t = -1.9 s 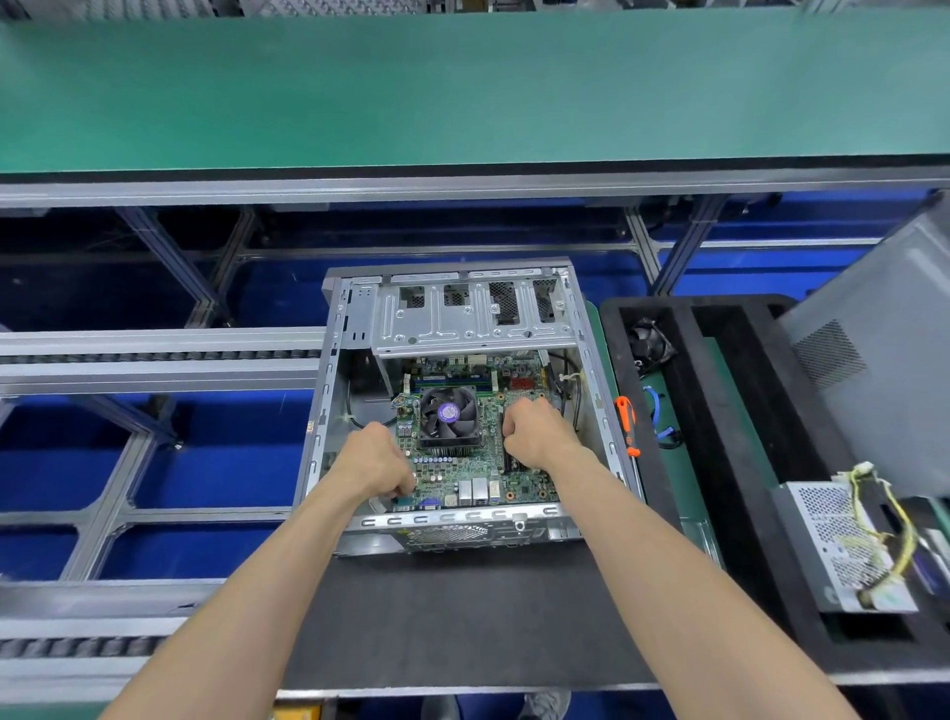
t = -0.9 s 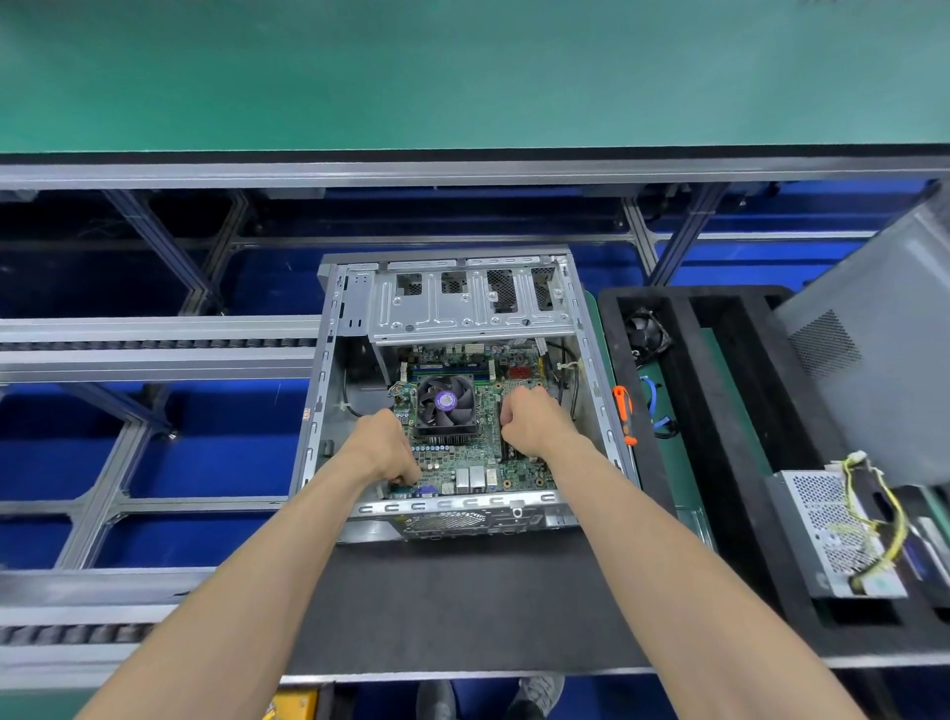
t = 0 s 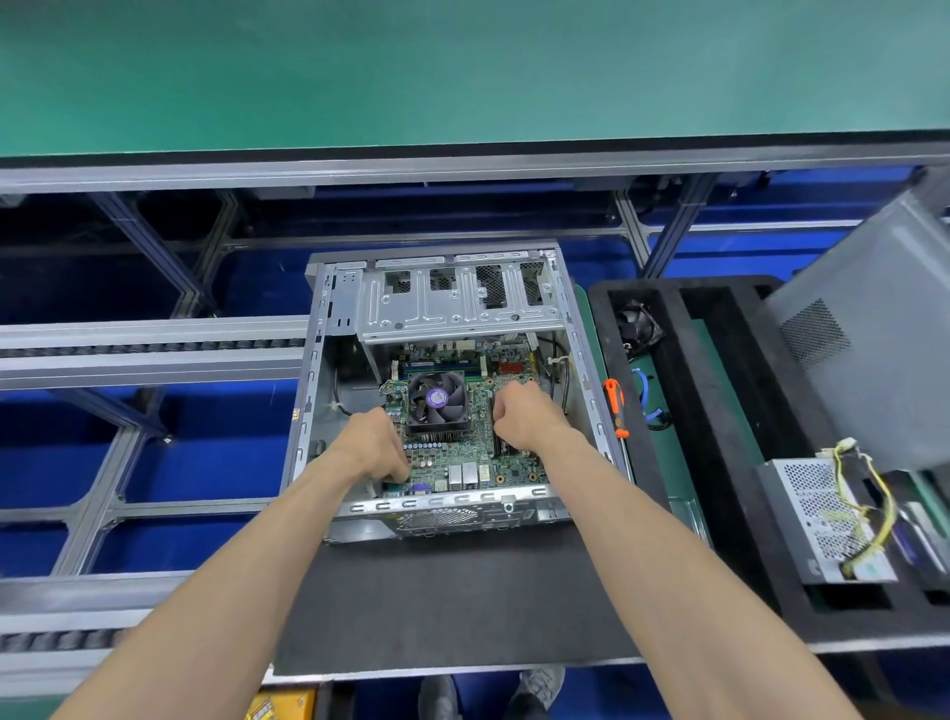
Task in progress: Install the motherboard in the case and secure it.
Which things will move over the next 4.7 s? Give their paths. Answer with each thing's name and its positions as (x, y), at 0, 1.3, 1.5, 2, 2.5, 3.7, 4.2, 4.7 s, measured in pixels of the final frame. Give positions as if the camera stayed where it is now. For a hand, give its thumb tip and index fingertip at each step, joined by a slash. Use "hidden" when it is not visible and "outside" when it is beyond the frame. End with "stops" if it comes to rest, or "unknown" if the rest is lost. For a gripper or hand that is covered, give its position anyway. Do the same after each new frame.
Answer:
left hand: (397, 479)/(405, 472) (408, 481)/(405, 474) (409, 482)/(406, 473) (410, 483)/(411, 467) (409, 478)/(406, 470) (404, 449)/(410, 459) (372, 414)/(365, 387) (364, 416)/(374, 407)
right hand: (509, 420)/(503, 423) (509, 423)/(504, 426) (509, 424)/(508, 432) (513, 425)/(512, 428) (512, 421)/(510, 423) (524, 408)/(517, 415) (464, 406)/(466, 355) (432, 445)/(437, 368)

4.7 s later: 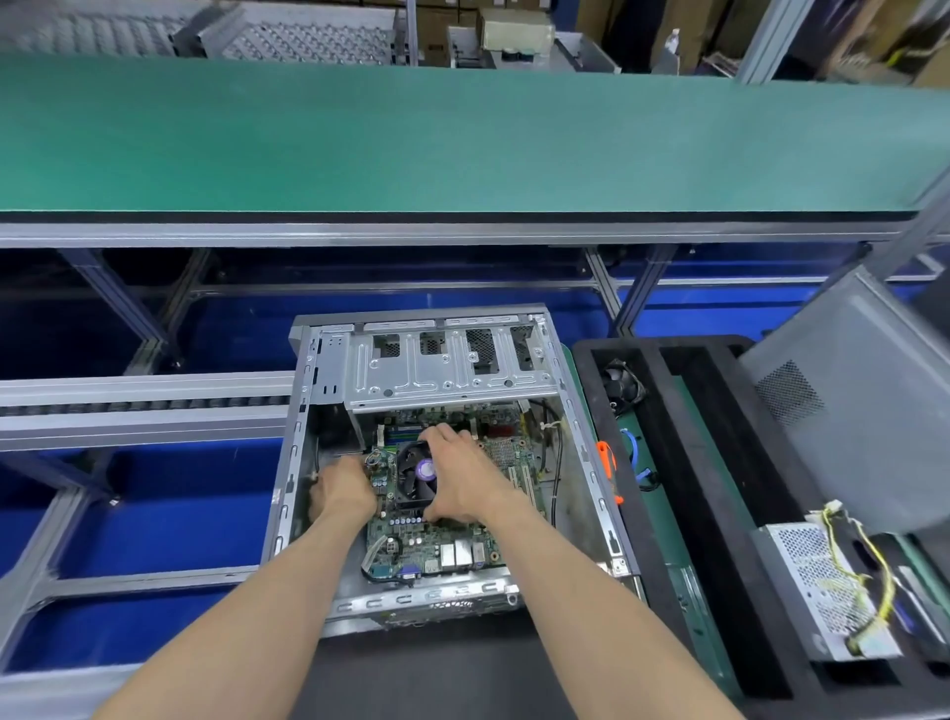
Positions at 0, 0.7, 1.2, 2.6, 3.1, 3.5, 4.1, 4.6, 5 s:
black cable with white label: (318, 478) (353, 433) (351, 427) (398, 436) (422, 467) (491, 515) (374, 542) (338, 444) (338, 444)
left hand: (348, 488)/(359, 477) (344, 447)/(347, 450) (354, 428)/(356, 444) (408, 430)/(414, 443) (414, 465)/(374, 502) (361, 550)/(357, 536) (403, 456)/(432, 443) (383, 447)/(393, 438) (400, 426)/(406, 406)
right hand: (423, 520)/(427, 434) (453, 514)/(444, 453) (455, 512)/(442, 451) (453, 510)/(441, 453) (453, 467)/(448, 441) (516, 430)/(499, 419) (481, 427)/(464, 419) (506, 420)/(499, 420) (489, 410)/(487, 409)

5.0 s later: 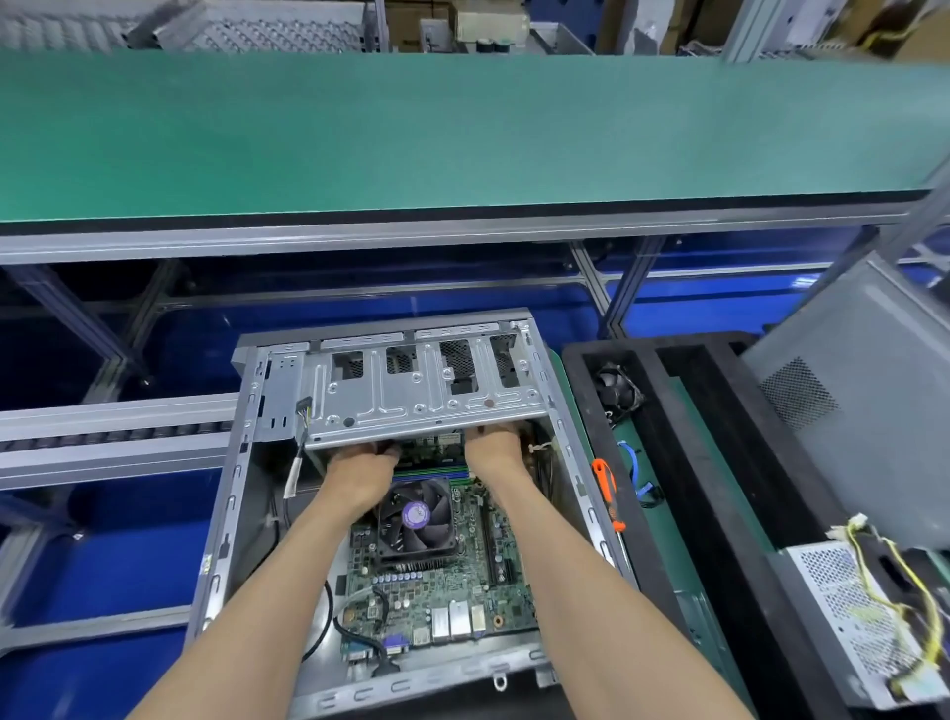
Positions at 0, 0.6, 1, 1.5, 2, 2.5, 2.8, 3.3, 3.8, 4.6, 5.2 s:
black wire bundle with green and yellow plugs: (537, 457) (537, 457) (450, 449) (441, 461) (452, 509) (509, 462) (514, 464) (513, 473) (529, 482) (521, 495) (483, 522)
left hand: (368, 456)/(376, 431) (389, 428)/(400, 432) (411, 438)/(402, 416) (397, 465)/(403, 461) (474, 450)/(466, 458) (474, 460)/(501, 448) (480, 463)/(509, 468) (481, 451)/(501, 453) (526, 456)/(511, 488) (511, 470)/(504, 483) (489, 553)/(472, 522)
right hand: (470, 431)/(468, 429) (471, 420)/(474, 413) (446, 418)/(443, 409) (458, 442)/(445, 443) (463, 487)/(438, 486) (498, 515)/(516, 483) (496, 523)/(525, 492) (510, 501)/(503, 510) (528, 514)/(517, 521) (523, 549)/(521, 553) (531, 548)/(529, 559)

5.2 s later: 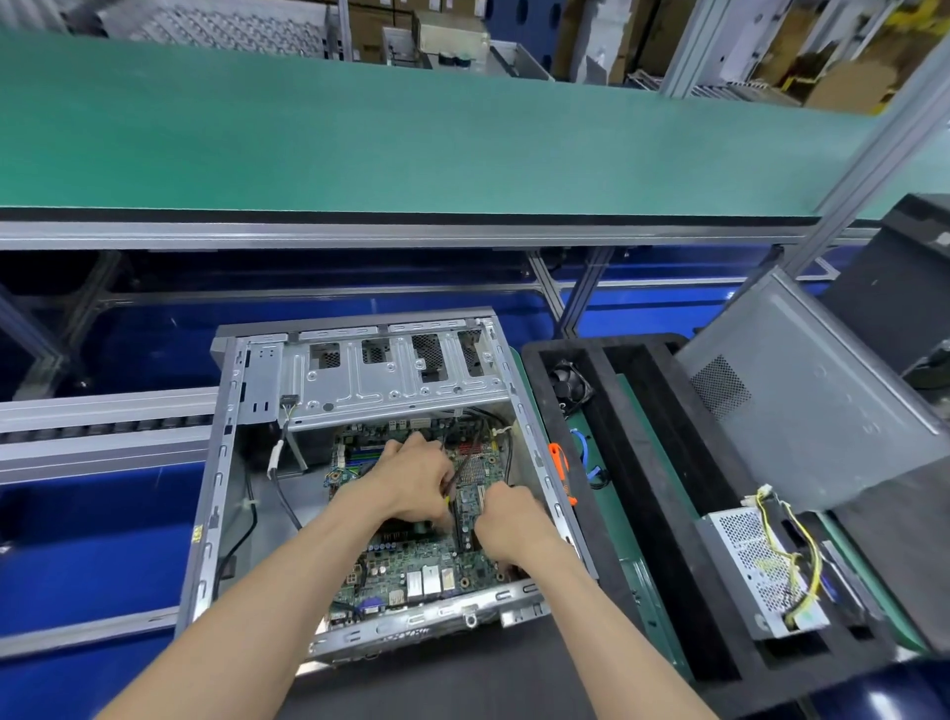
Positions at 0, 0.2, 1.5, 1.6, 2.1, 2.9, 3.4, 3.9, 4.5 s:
black wire bundle with green and yellow plugs: (462, 468) (463, 451) (463, 451) (463, 451) (463, 451) (435, 486) (441, 447) (425, 439) (413, 449)
left hand: (457, 523)/(442, 497) (428, 544)/(433, 488) (415, 523)/(429, 481) (413, 522)/(428, 482) (413, 524)/(427, 489) (429, 537)/(444, 483) (409, 452)/(422, 419) (385, 444)/(383, 461) (364, 425)/(367, 422)
right hand: (495, 516)/(494, 524) (500, 515)/(491, 529) (511, 554)/(505, 553) (518, 553)/(501, 548) (493, 554)/(487, 560) (444, 493)/(441, 481) (474, 482)/(449, 482) (409, 547)/(400, 462) (403, 550)/(401, 463)

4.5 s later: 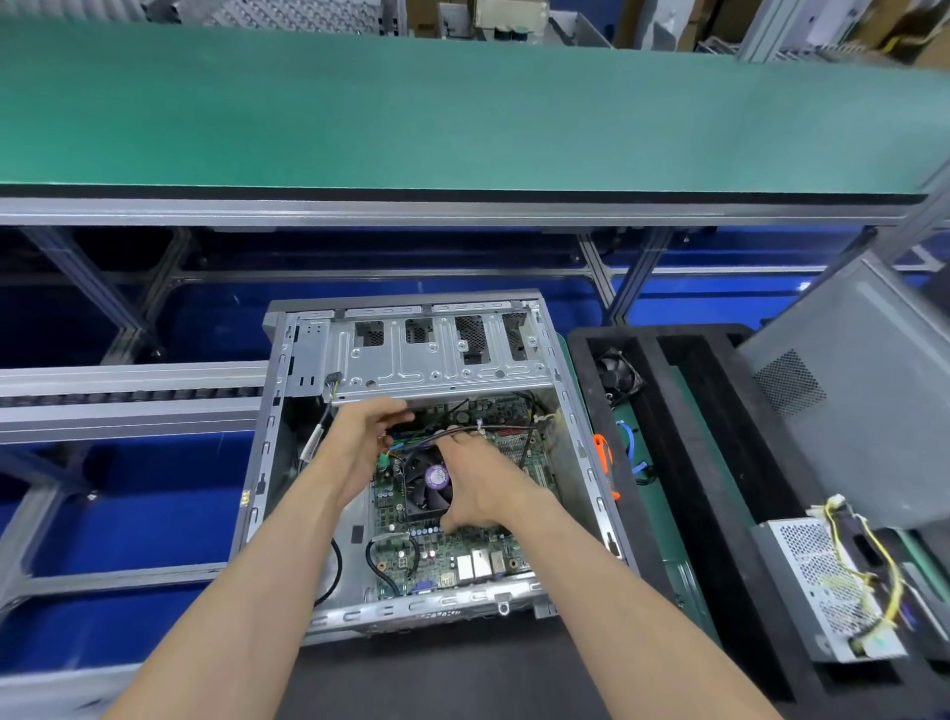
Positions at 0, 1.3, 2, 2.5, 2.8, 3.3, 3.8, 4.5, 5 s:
green motherboard with CPU fan: (456, 499) (457, 509) (463, 518) (468, 522) stops
black wire bundle with green and yellow plugs: (453, 430) (467, 446) stops
left hand: (405, 404)/(408, 401) (394, 399)/(387, 399) (396, 398)/(389, 401) (393, 398)/(389, 397) (395, 398)/(387, 401) (395, 398)/(383, 404) (394, 397)/(385, 404) (394, 399)/(383, 399) (396, 393)/(386, 396)
right hand: (439, 530)/(441, 444) (439, 537)/(432, 445) (453, 555)/(450, 462) (463, 560)/(455, 467) (465, 560)/(456, 469) (469, 555)/(453, 459) (462, 560)/(454, 475) (465, 561)/(457, 489) (467, 553)/(456, 485)

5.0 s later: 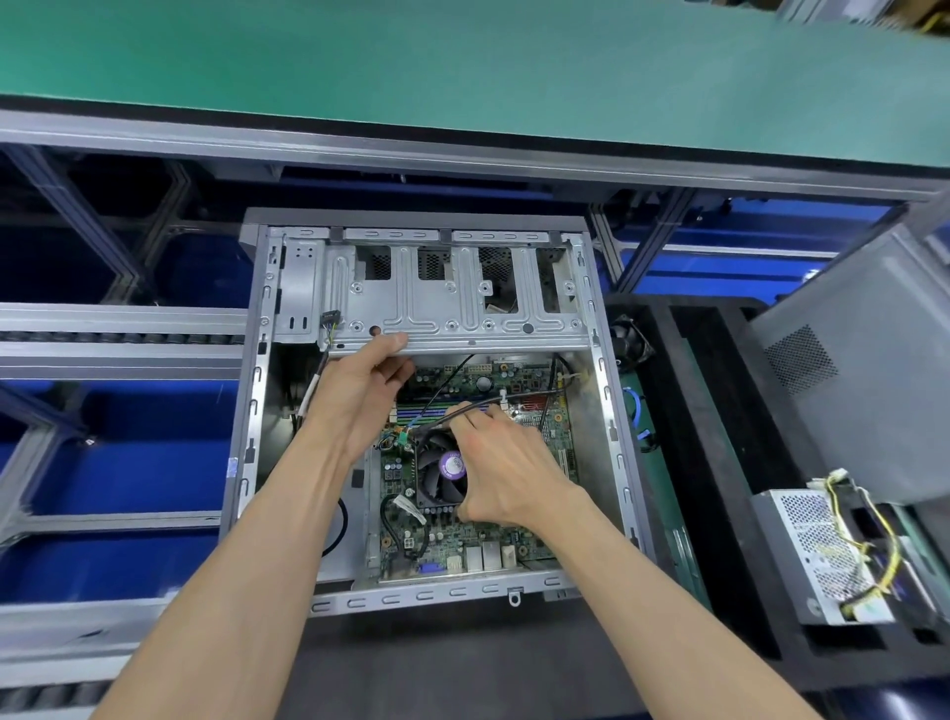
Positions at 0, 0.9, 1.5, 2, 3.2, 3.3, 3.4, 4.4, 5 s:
black cable with white label: (309, 396) (309, 396) (309, 396) (309, 396) (309, 396) (309, 396) (309, 396) (340, 476) (362, 507)
black wire bundle with green and yellow plugs: (472, 405) (472, 405) (472, 405) (472, 405) (480, 383) (474, 384) (472, 379) (474, 400) (474, 400)
left hand: (407, 337)/(398, 336) (412, 333)/(404, 332) (410, 335)/(406, 332) (438, 332)/(424, 344) (497, 412)/(475, 376) (470, 399)/(461, 379) (445, 386)/(440, 383) (337, 362)/(355, 363) (366, 433)/(364, 434)
right hand: (471, 502)/(463, 435) (455, 502)/(455, 425) (457, 504)/(453, 428) (447, 514)/(458, 414) (504, 420)/(485, 389) (510, 421)/(486, 394) (506, 415)/(494, 395) (518, 408)/(508, 391) (516, 406)/(503, 397)

